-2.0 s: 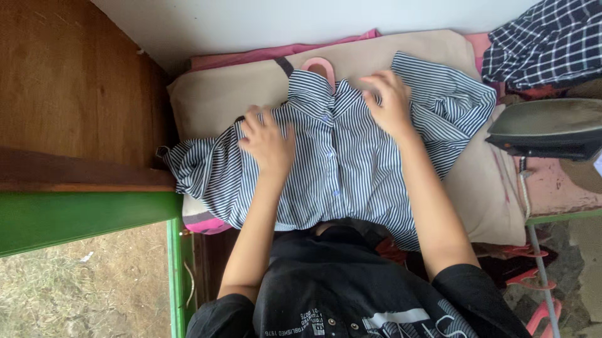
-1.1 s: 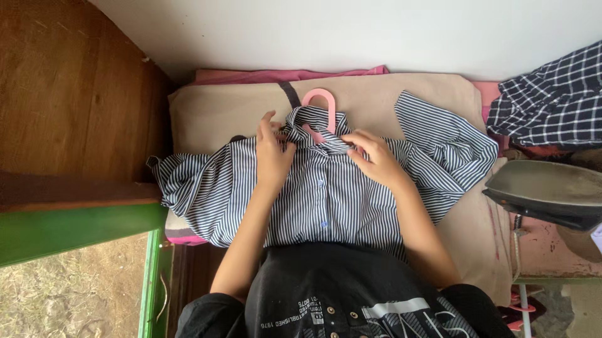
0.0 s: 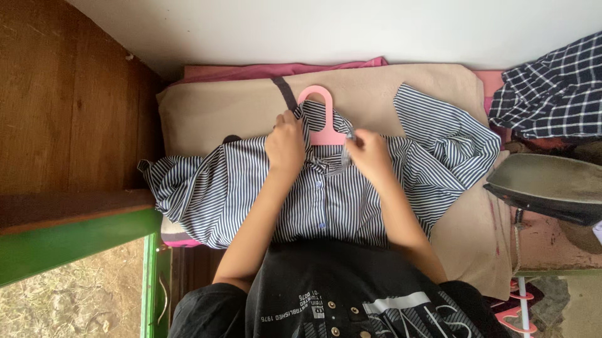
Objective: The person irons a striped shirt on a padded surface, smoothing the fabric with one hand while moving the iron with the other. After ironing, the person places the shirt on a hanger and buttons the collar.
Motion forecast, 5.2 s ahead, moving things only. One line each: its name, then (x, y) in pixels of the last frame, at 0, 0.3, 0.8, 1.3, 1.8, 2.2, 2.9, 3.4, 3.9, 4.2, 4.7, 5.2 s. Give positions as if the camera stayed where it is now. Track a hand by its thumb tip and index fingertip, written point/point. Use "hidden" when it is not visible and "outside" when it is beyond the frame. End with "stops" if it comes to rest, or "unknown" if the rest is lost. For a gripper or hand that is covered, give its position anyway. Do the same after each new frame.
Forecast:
blue and white striped shirt: (320, 192) (321, 200) (322, 215) (322, 224) (321, 224) (321, 216) (318, 181) (317, 180) (318, 193) stops
pink plastic hanger: (326, 124) (329, 130) (335, 153) (334, 172) (323, 188) (328, 146) (316, 103) (312, 100) (310, 111) stops
left hand: (304, 120)/(290, 121) (295, 145)/(293, 144) (291, 188)/(293, 184) (270, 174)/(279, 180) (269, 190)/(270, 184) (260, 175)/(260, 161) (301, 126)/(307, 116) (294, 106)/(288, 96) (314, 160)/(303, 147) (304, 155)/(301, 148) (313, 156)/(307, 154) (305, 161)/(307, 158)
right hand: (345, 140)/(350, 142) (369, 153)/(366, 145) (366, 188)/(369, 173) (385, 173)/(376, 173) (384, 181)/(381, 178) (370, 184)/(374, 169) (332, 126)/(330, 114) (330, 106)/(337, 97) (317, 153)/(320, 147) (316, 151)/(322, 150) (316, 154)/(318, 151) (315, 156)/(317, 153)

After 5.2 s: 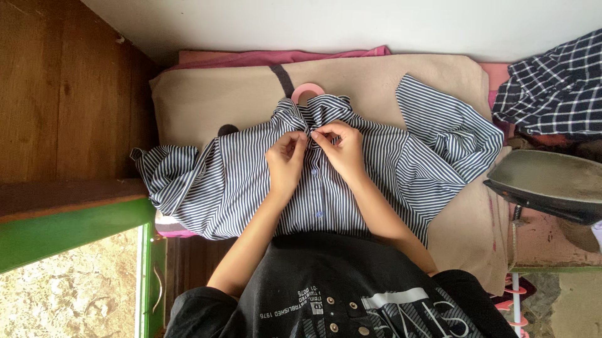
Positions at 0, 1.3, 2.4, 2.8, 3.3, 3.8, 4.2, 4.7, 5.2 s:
blue and white striped shirt: (316, 176) (317, 177) (309, 169) (308, 161) (312, 160) (313, 161) (313, 163) (312, 164) (312, 157)
pink plastic hanger: (309, 89) (309, 89) (303, 84) (311, 72) (311, 72) (311, 72) (311, 72) (315, 86) (304, 84)
left hand: (304, 139)/(305, 136) (313, 141)/(308, 136) (292, 143)/(291, 128) (294, 112)/(287, 89) (305, 109)/(303, 103) (331, 118)/(318, 105) (325, 124)/(309, 125) (250, 111)/(235, 111) (216, 106)/(204, 112)
right hand: (314, 133)/(316, 131) (315, 130)/(315, 132) (313, 91)/(318, 84) (340, 102)/(338, 92) (372, 99)/(372, 104) (359, 89)/(346, 79) (359, 85)/(352, 84) (322, 76)/(320, 73) (300, 81)/(305, 77)

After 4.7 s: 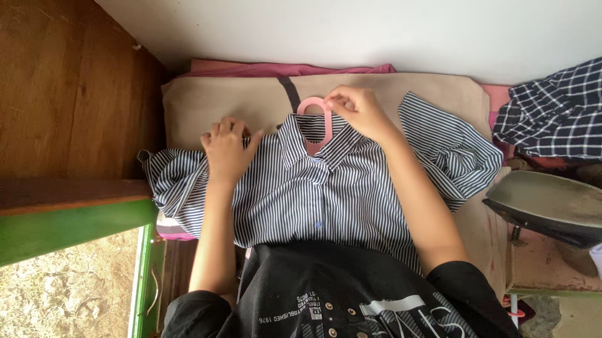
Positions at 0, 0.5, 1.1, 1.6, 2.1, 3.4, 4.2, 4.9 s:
blue and white striped shirt: (318, 186) (318, 179) stops
pink plastic hanger: (325, 117) (313, 112) (326, 91) (327, 96) (336, 85) (332, 94) stops
left hand: (259, 133)/(245, 132) (227, 128)/(215, 133) (276, 118)/(261, 110) (288, 111)/(284, 109) (289, 94)/(281, 92) (291, 105)/(291, 104) (278, 83)/(274, 85) (285, 106)/(274, 111)
right hand: (330, 102)/(329, 99) (308, 105)/(313, 100) (327, 59)/(330, 66) (321, 63)/(328, 69) (332, 63)/(332, 70) (299, 109)/(301, 111) (354, 106)/(359, 99) (358, 95)/(363, 96)

